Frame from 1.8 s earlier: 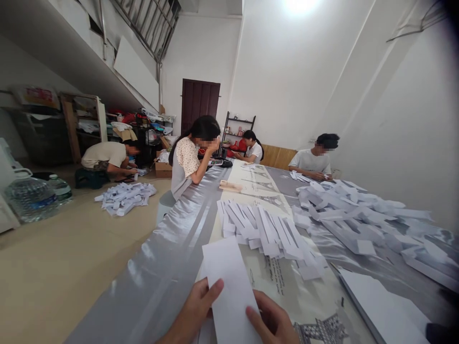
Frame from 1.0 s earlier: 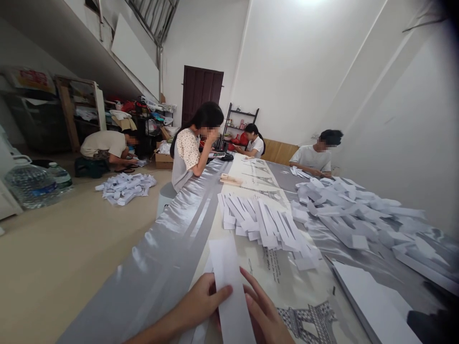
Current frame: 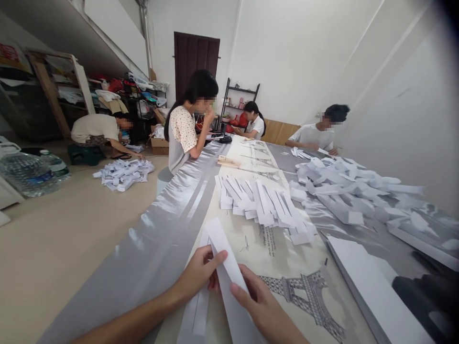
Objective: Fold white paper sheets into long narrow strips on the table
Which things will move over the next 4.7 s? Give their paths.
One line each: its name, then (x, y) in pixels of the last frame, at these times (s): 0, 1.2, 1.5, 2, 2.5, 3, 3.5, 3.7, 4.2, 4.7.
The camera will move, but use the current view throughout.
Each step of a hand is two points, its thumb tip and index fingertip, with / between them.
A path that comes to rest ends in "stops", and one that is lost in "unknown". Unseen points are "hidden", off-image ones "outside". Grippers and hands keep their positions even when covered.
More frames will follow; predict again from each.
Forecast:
white paper sheet: (232, 280) (223, 287) (219, 329) (209, 335) (211, 332) (211, 330) (214, 330) (219, 321) (225, 311) (227, 311)
left hand: (228, 251)/(222, 265) (226, 257)/(215, 272) (234, 303)/(216, 307) (234, 296)/(219, 303) (232, 297)/(216, 306) (230, 298)/(217, 307) (231, 301)/(218, 310) (232, 289)/(217, 300) (233, 280)/(219, 292) (235, 284)/(220, 294)
right hand: (232, 280)/(221, 275) (239, 266)/(227, 261) (235, 273)/(236, 284) (239, 273)/(242, 285) (241, 265)/(244, 278) (247, 258)/(247, 268) (246, 259)/(246, 269) (250, 253)/(245, 256) (249, 255)/(249, 267) (255, 252)/(254, 263)

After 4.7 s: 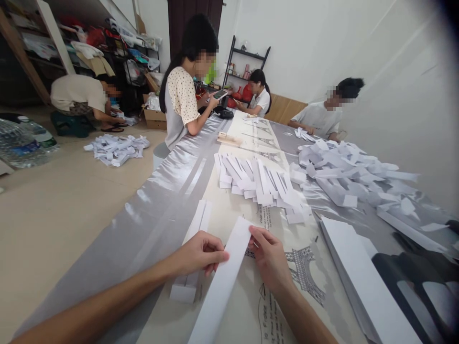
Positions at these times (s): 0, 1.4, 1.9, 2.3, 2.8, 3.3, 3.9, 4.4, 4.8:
white paper sheet: (223, 279) (223, 270) (221, 266) (223, 262) (224, 256) (222, 251) (223, 248) (221, 241) (221, 237)
left hand: (232, 257)/(217, 265) (230, 244)/(215, 256) (225, 237)/(214, 251) (224, 231)/(213, 246) (221, 225)/(213, 241) (217, 219)/(209, 236) (221, 226)/(213, 238) (226, 236)/(213, 254) (223, 231)/(211, 250)
right hand: (252, 228)/(251, 238) (239, 237)/(238, 253) (231, 243)/(231, 262) (229, 244)/(229, 263) (229, 246)/(233, 264) (229, 246)/(234, 266) (230, 245)/(232, 263) (230, 245)/(230, 262) (230, 245)/(235, 267)

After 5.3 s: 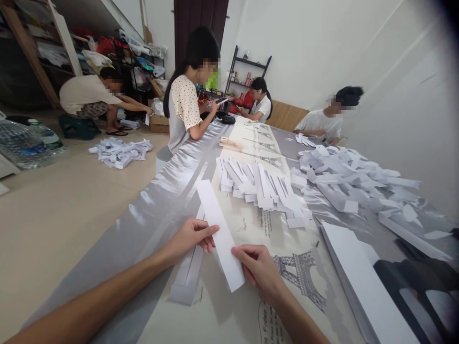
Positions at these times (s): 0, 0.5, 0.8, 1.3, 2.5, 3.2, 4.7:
white paper sheet: (219, 232) (217, 227) (214, 220) (211, 214) (223, 228) (234, 231) (214, 276)
left hand: (223, 228)/(215, 245) (227, 239)/(217, 254) (224, 232)/(215, 248) (221, 224)/(212, 241) (231, 265)/(218, 270) (235, 261)/(226, 269) (243, 265)/(233, 275)
right hand: (232, 247)/(230, 261) (232, 246)/(233, 263) (234, 245)/(237, 264) (236, 243)/(240, 262) (233, 248)/(235, 261) (234, 249)/(236, 262) (244, 246)/(249, 263)

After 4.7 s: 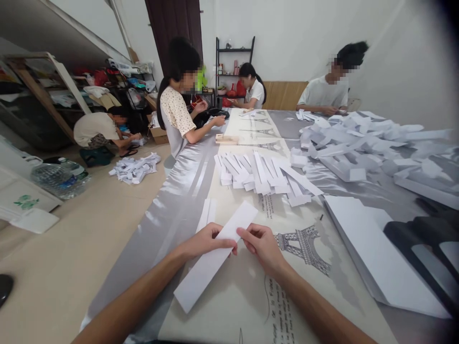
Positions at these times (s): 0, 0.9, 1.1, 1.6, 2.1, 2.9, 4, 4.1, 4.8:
white paper sheet: (217, 255) (218, 258) (218, 257) (226, 256) (225, 269) (230, 268) (241, 266) (242, 266) (239, 262)
left hand: (238, 242)/(234, 253) (243, 242)/(239, 251) (241, 242)/(237, 252) (243, 246)/(240, 254) (240, 263)/(241, 257) (234, 227)/(233, 238) (232, 226)/(232, 230) (232, 225)/(232, 229) (236, 228)/(228, 239)
right hand: (239, 228)/(248, 242) (249, 217)/(257, 232) (261, 210)/(265, 222) (246, 220)/(250, 233) (241, 228)/(246, 238) (236, 231)/(235, 237) (233, 235)/(238, 247) (233, 234)/(238, 247) (235, 231)/(237, 244)

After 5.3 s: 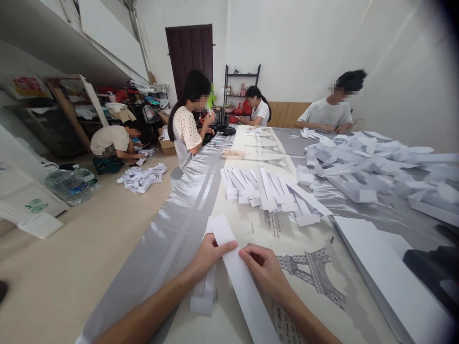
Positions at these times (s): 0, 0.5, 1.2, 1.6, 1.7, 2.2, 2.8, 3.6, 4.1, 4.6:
white paper sheet: (241, 277) (239, 273) (224, 249) (226, 247) (226, 246) (217, 233) (212, 225) (216, 237) (228, 237) (231, 231)
left hand: (236, 242)/(229, 249) (234, 239)/(231, 243) (222, 226)/(218, 229) (230, 236)/(225, 237) (231, 237)/(226, 238) (225, 229)/(223, 230) (213, 217)/(214, 223) (231, 243)/(227, 239) (236, 256)/(230, 267) (233, 243)/(225, 256)

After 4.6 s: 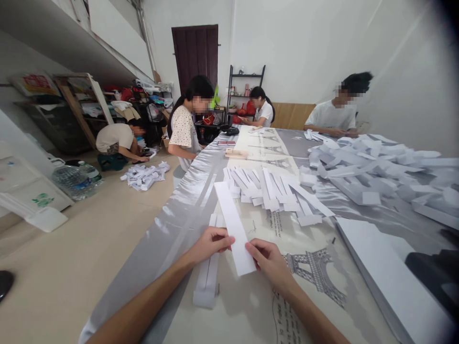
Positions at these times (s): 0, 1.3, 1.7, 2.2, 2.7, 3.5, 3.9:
white paper sheet: (234, 227) (230, 229) (227, 227) (220, 224) (213, 247) (234, 261) (260, 274)
left hand: (236, 239)/(227, 252) (228, 231)/(239, 232) (233, 232)/(237, 231) (229, 230)/(232, 221) unknown
right hand: (246, 242)/(249, 258) (244, 247)/(247, 265) (235, 259)/(231, 251) (246, 248)/(241, 237) (256, 263)/(249, 257) (251, 241)/(255, 230) (255, 244)/(248, 235)

